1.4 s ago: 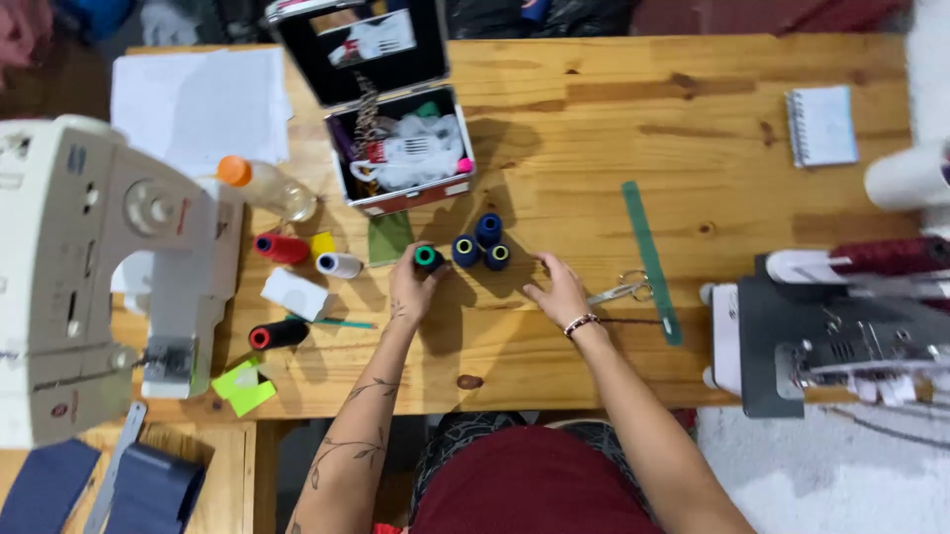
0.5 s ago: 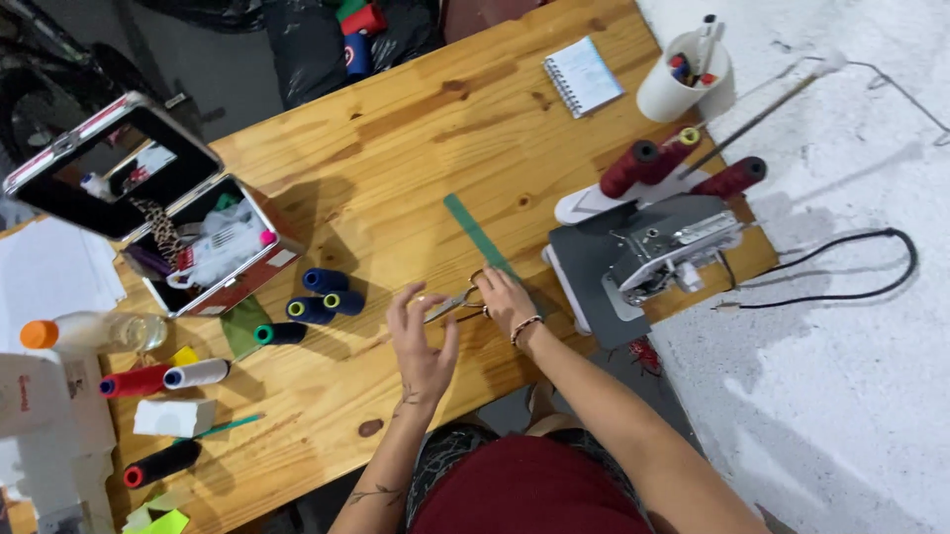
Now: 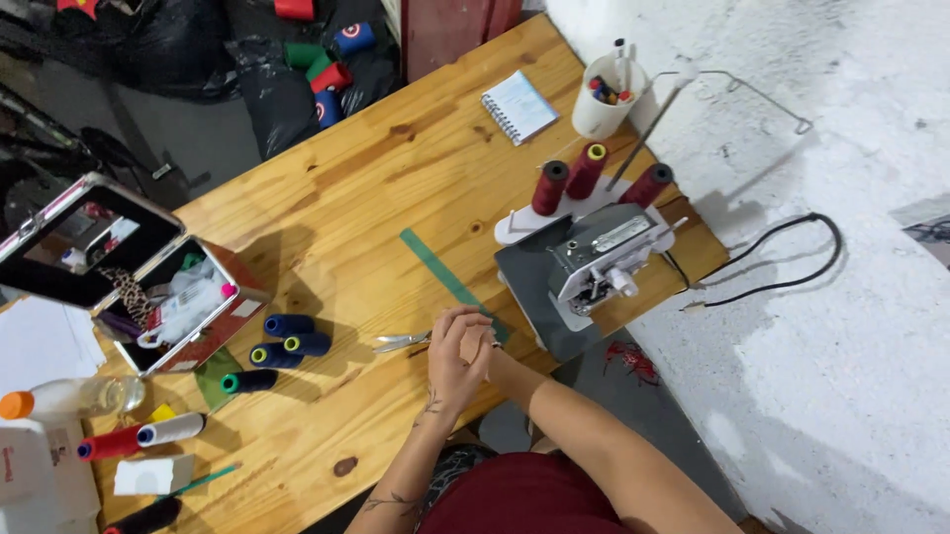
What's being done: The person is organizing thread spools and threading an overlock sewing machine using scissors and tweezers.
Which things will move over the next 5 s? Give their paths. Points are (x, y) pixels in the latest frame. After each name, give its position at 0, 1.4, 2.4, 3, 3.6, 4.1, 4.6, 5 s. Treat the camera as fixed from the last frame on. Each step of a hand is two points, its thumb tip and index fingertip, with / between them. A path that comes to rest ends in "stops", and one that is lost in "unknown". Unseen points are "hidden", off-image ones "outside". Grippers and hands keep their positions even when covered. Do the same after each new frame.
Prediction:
metal scissors: (416, 341) (838, 193) (733, 177) (695, 169) (684, 171) (772, 259) (573, 323) (405, 371)
left hand: (485, 332)/(488, 322) (531, 318)/(544, 319) (514, 333)/(524, 333) (512, 325)/(524, 318) (536, 310)/(549, 302) (557, 313)/(571, 308) (592, 328)/(593, 335) (417, 370)/(417, 369)
right hand: (456, 328)/(458, 319) (742, 242)/(817, 228) (693, 230)/(748, 207) (711, 196)/(716, 185) (704, 187)/(707, 186) (756, 315)/(766, 317) (572, 381)/(580, 370) (508, 391)/(500, 381)

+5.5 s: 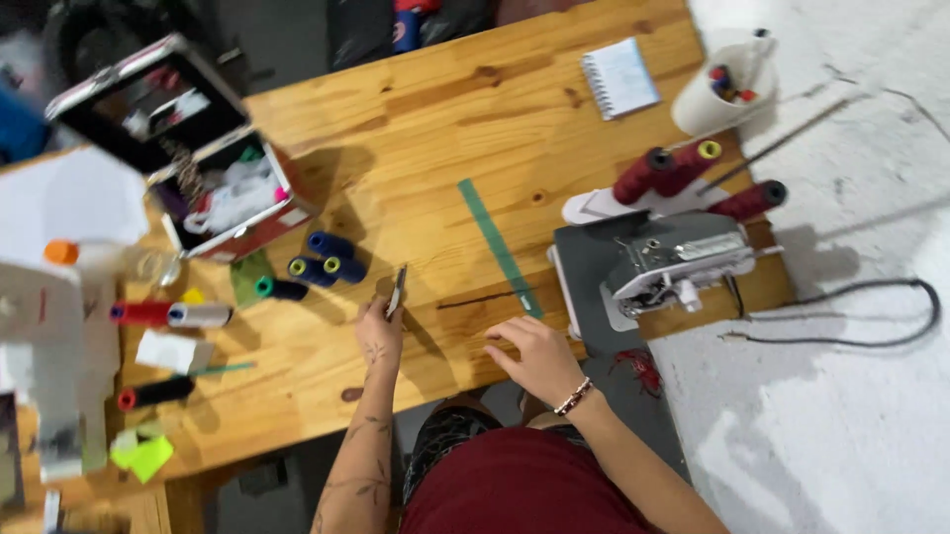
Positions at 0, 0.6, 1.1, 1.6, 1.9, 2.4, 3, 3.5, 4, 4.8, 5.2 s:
maroon thread spool with dark core: (641, 175) (652, 172) (451, 256) (337, 336) (365, 360) (337, 363) (306, 342) (309, 351) stops
maroon thread spool with yellow core: (687, 166) (687, 166) (687, 166) (687, 166) (687, 166) (687, 166) (687, 166) (699, 157) (409, 232) (332, 329) (332, 329)
left hand: (400, 311)/(391, 300) (661, 186)/(662, 155) (442, 238)/(445, 222) (321, 327)/(319, 296) (356, 367)/(347, 330) (311, 359)/(317, 336) (327, 350)/(308, 330) (321, 353)/(305, 332) (320, 358)/(303, 332) (318, 346)/(289, 318) (398, 291)/(393, 283)
right hand: (489, 349)/(487, 339) (574, 334)/(574, 328) (493, 314)/(514, 274) (395, 338)/(400, 361) (341, 305)/(339, 323) (345, 309)/(353, 341) (538, 194)/(564, 171) (679, 143)/(677, 128) (394, 243)/(388, 249) (348, 331)/(345, 312) (814, 242)/(838, 226)

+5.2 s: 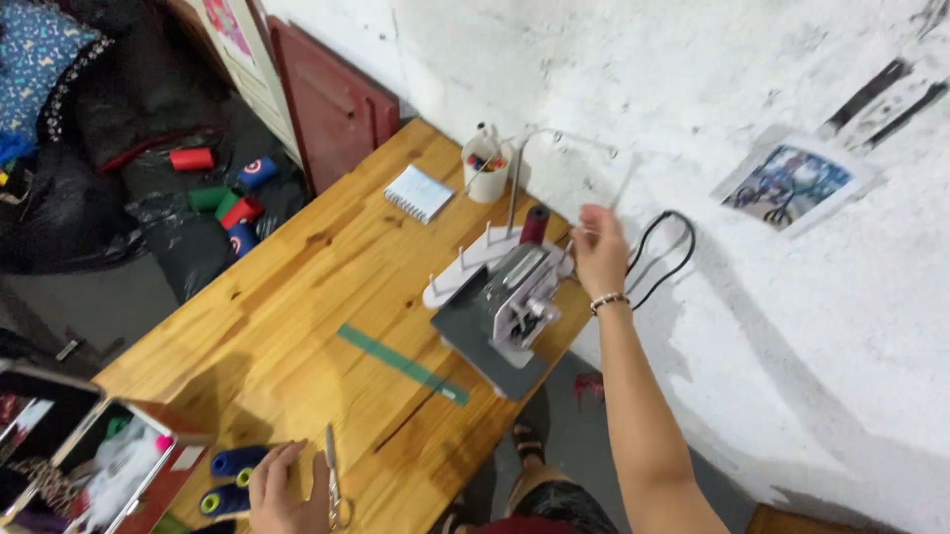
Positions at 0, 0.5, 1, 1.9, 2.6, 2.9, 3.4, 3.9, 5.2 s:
maroon thread spool with dark core: (534, 225) (589, 196) (377, 440) outside outside stops
navy thread spool with yellow core: (268, 470) (268, 470) (268, 470) (268, 470) (254, 472) (286, 469) (411, 389) (535, 292) (641, 227)
left hand: (313, 447)/(303, 443) (385, 409)/(377, 400) (334, 480)/(317, 469) outside outside/(177, 515) (262, 497)/(239, 455) (424, 400)/(392, 359) (568, 290)/(529, 253) (650, 238)/(644, 202)
right hand: (577, 228)/(580, 212) (600, 197)/(613, 182) (377, 464)/(366, 421) outside/(271, 520) (226, 489)/(244, 465) (252, 487)/(256, 471) (425, 376)/(424, 374) (632, 248)/(641, 252) (706, 221)/(717, 242)

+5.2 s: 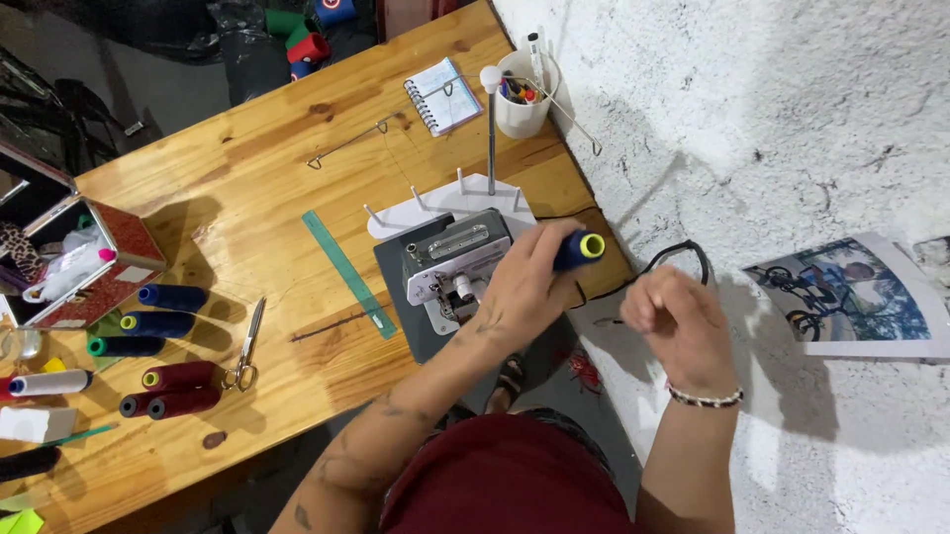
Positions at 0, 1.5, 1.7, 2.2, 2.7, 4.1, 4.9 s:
navy thread spool with yellow core: (576, 251) (520, 182) stops
left hand: (578, 269)/(584, 223) (535, 248)/(544, 241) (525, 241)/(545, 246) (507, 241)/(498, 234) (527, 228)/(528, 223) (538, 178)/(534, 161) (491, 115)/(497, 112)
right hand: (666, 281)/(663, 312) (551, 237)/(566, 230) (533, 261)/(548, 251) (537, 247)/(553, 241) (533, 218)/(544, 216) (617, 127)/(613, 131) (569, 61)/(569, 69)

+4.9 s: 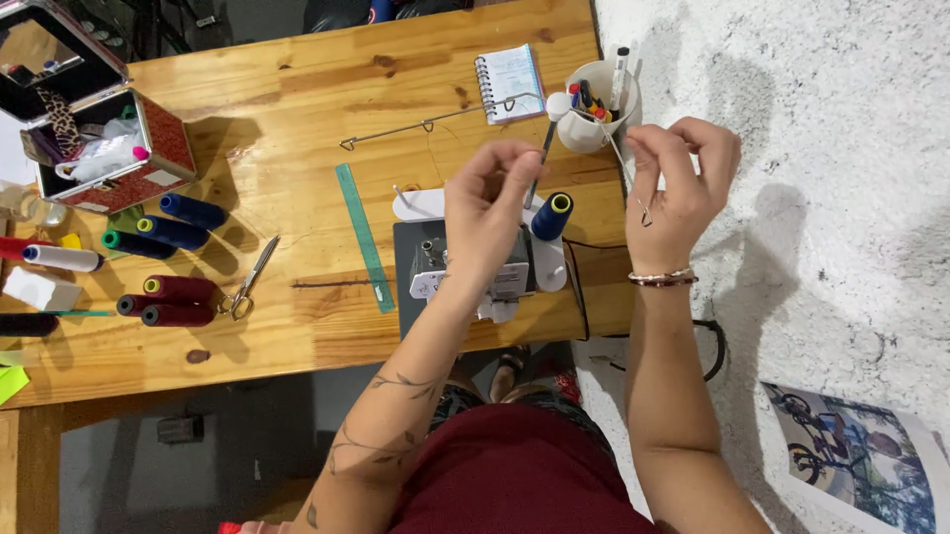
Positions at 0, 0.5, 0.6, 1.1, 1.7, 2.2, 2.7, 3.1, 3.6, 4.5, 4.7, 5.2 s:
left hand: (535, 157)/(543, 155) (528, 172)/(537, 165) (549, 164)/(552, 153) (595, 152)/(595, 149) (534, 208)/(536, 213) (483, 179)/(498, 191) (517, 173)/(524, 125) (517, 219)/(516, 181) (539, 241)/(524, 149) (537, 248)/(541, 260) (531, 259)/(529, 271) (523, 219)/(542, 248)
right hand: (636, 124)/(634, 132) (621, 122)/(617, 133) (618, 124)/(612, 137) (618, 131)/(611, 142) (557, 211)/(567, 203) (532, 232)/(528, 230) (546, 244)/(529, 243) (552, 221)/(542, 207) (550, 228)/(539, 227) (539, 264)/(571, 215) (524, 267)/(536, 229) (576, 236)/(571, 243)

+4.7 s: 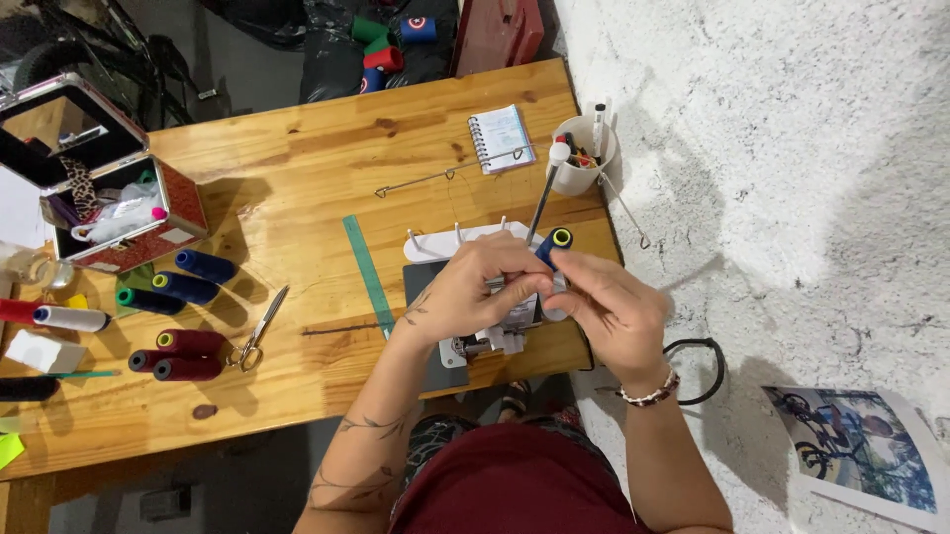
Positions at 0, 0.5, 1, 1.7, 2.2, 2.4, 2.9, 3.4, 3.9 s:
left hand: (554, 277)/(553, 288) (546, 243)/(562, 268) (564, 275)/(570, 284) (554, 280)/(561, 277) (552, 278)/(553, 290) (554, 278)/(556, 285) (550, 278)/(545, 269) (537, 266)/(537, 268) (559, 300)/(564, 283)
right hand: (546, 287)/(557, 252) (586, 260)/(581, 267) (567, 277)/(565, 284) (575, 263)/(564, 269) (545, 288)/(554, 282) (551, 280)/(559, 279) (617, 263)/(614, 276) (616, 281)/(610, 285) (611, 279)/(605, 278)

